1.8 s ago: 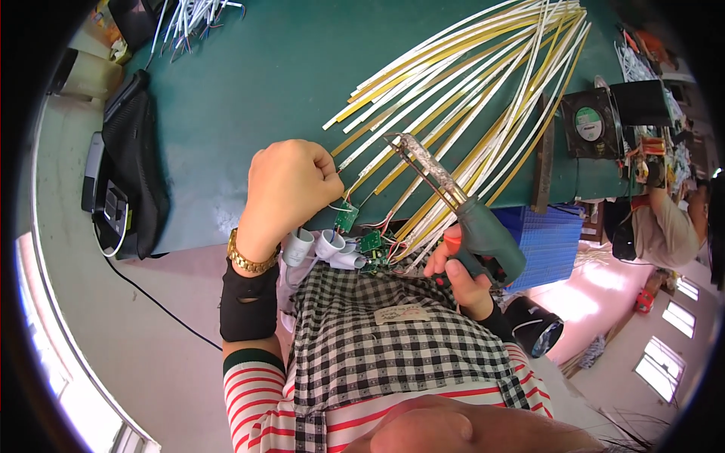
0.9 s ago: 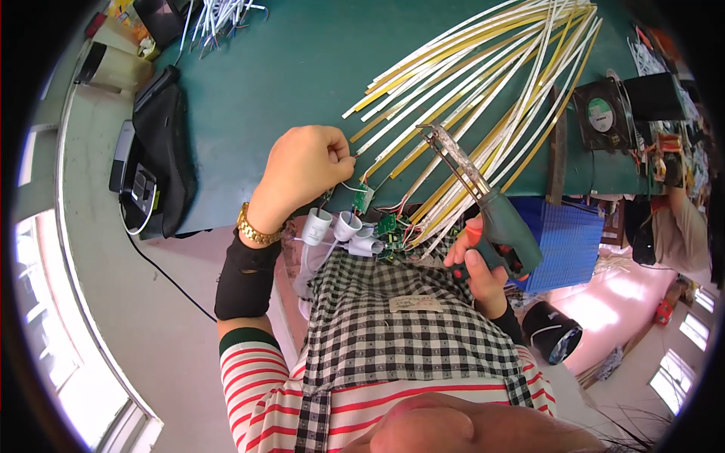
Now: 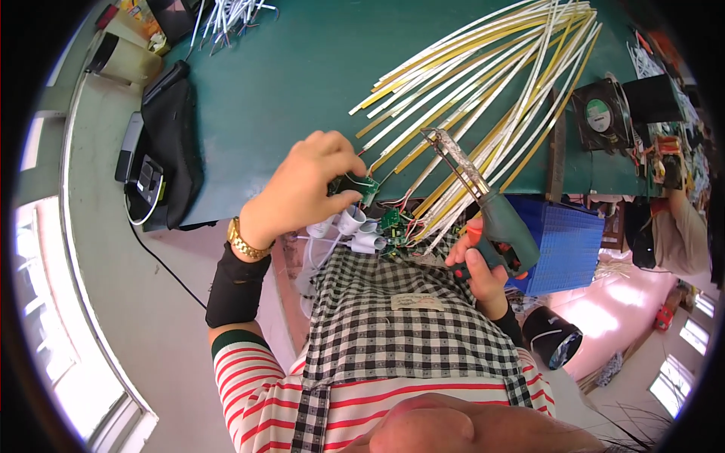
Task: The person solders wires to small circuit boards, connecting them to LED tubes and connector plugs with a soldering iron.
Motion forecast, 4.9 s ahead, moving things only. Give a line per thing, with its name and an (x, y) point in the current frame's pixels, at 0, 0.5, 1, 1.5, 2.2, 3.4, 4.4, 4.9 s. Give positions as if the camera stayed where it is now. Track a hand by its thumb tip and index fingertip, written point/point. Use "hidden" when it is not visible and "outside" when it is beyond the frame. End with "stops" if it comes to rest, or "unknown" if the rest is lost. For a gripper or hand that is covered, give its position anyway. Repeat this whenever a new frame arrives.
left hand: (350, 192)/(353, 176) (353, 153)/(347, 151) (353, 153)/(349, 155) (353, 151)/(349, 153) (352, 153)/(350, 155) (388, 181)/(387, 170) (387, 156)/(384, 158) (397, 164)/(390, 162)
right hand: (467, 252)/(469, 220) (459, 252)/(461, 220) (432, 253)/(431, 227) (427, 250)/(427, 241) (461, 245)/(462, 212) (481, 243)/(485, 215) (489, 246)/(493, 217) (495, 246)/(499, 219)

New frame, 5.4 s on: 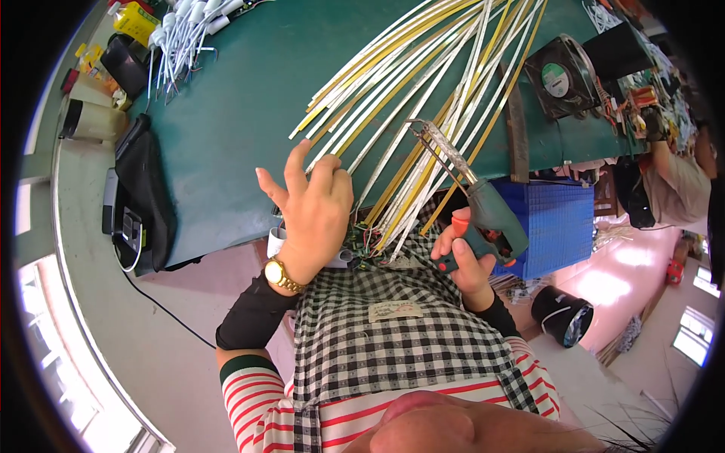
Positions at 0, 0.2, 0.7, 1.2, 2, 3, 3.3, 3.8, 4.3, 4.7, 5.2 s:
bunch of white cables with end caps: (190, 34) (190, 34) (190, 34) (190, 34) (212, 60) (202, 73) stops
short white wire: hidden hidden hidden hidden hidden (358, 293) (372, 231) (344, 193) (343, 198) (337, 206) (340, 207)
left hand: (340, 179)/(336, 183) (343, 182)/(341, 187) (343, 209)/(352, 189) (307, 160)/(318, 144) (189, 130)/(194, 127) (353, 295)/(338, 299) (372, 242)/(386, 233) (338, 199)/(339, 195) (337, 204)/(337, 201) stops
right hand: (457, 240)/(458, 209) (457, 238)/(459, 207) (455, 237)/(457, 206) (460, 235)/(464, 205) (460, 225)/(463, 198) (451, 227)/(454, 197) (453, 235)/(455, 203) (452, 243)/(452, 212) (450, 244)/(451, 211) (447, 250)/(448, 217) (436, 290)/(430, 254)

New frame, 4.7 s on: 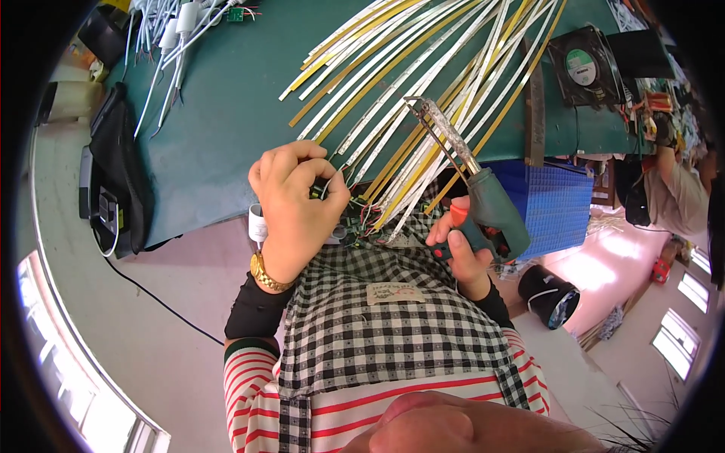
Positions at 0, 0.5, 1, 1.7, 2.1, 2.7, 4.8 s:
short white wire: (332, 179) (335, 180) (336, 181) (340, 180) (339, 178) (339, 179) (334, 159)
right hand: (452, 234)/(455, 197) (436, 275)/(432, 236) (447, 268)/(437, 256) (448, 271)/(444, 260) (469, 266)/(475, 222) (444, 161)/(421, 123) (426, 131)/(376, 118)

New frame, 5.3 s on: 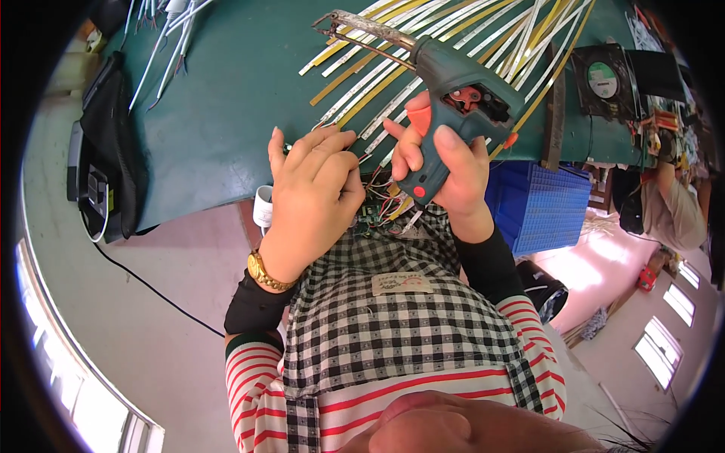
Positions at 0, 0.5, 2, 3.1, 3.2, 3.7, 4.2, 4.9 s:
right hand: (449, 126)/(409, 101) (428, 133)/(404, 105) (417, 139)/(398, 114) (415, 141)/(396, 108) (417, 138)/(399, 108) (421, 142)/(409, 111) (411, 139)/(388, 120) (425, 179)/(414, 127)

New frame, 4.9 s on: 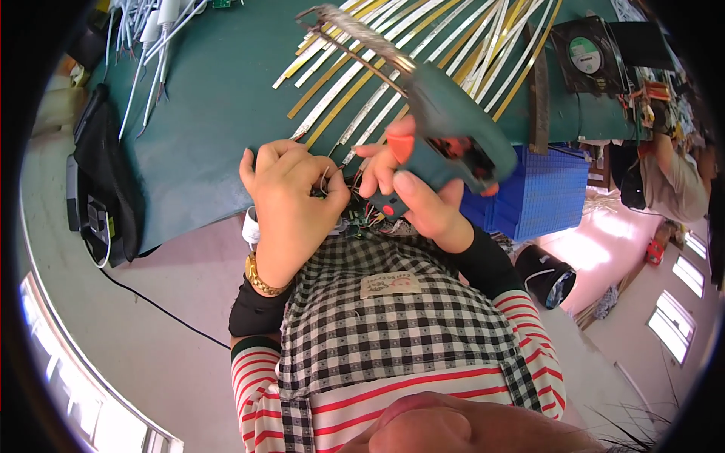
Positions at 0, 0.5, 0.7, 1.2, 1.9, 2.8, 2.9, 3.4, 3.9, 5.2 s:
small green circuit board with leads: (318, 190) (318, 192) (317, 191) (317, 191) (321, 190) (310, 202) (309, 203) hidden hidden hidden
right hand: (400, 179)/(386, 128) (438, 259)/(432, 244) (441, 261)/(440, 257) (431, 262)/(431, 239) (437, 167)/(420, 119) (406, 144)/(394, 104) (406, 144)/(394, 104) (409, 143)/(395, 101) (439, 241)/(433, 203) (453, 229)/(458, 195)

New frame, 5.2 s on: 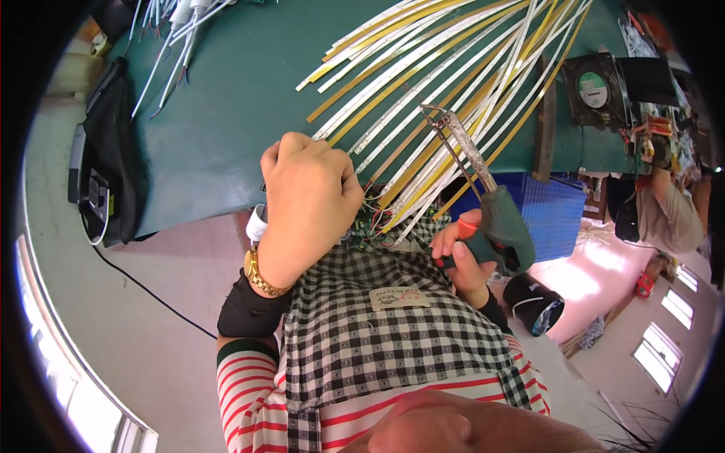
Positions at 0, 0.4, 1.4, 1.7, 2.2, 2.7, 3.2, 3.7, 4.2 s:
short white wire: hidden hidden outside (335, 160) (342, 160) (339, 162) (342, 161) stops
left hand: (342, 177)/(340, 182) (352, 174)/(342, 179) outside (313, 162)/(320, 153) (341, 162)/(342, 160) stops
right hand: (456, 247)/(462, 215) (463, 241)/(471, 210) (451, 243)/(461, 213) (451, 236)/(459, 205) (447, 248)/(455, 213) (431, 267)/(431, 233) (422, 264)/(424, 253) (436, 263)/(440, 230) (431, 263)/(432, 229)

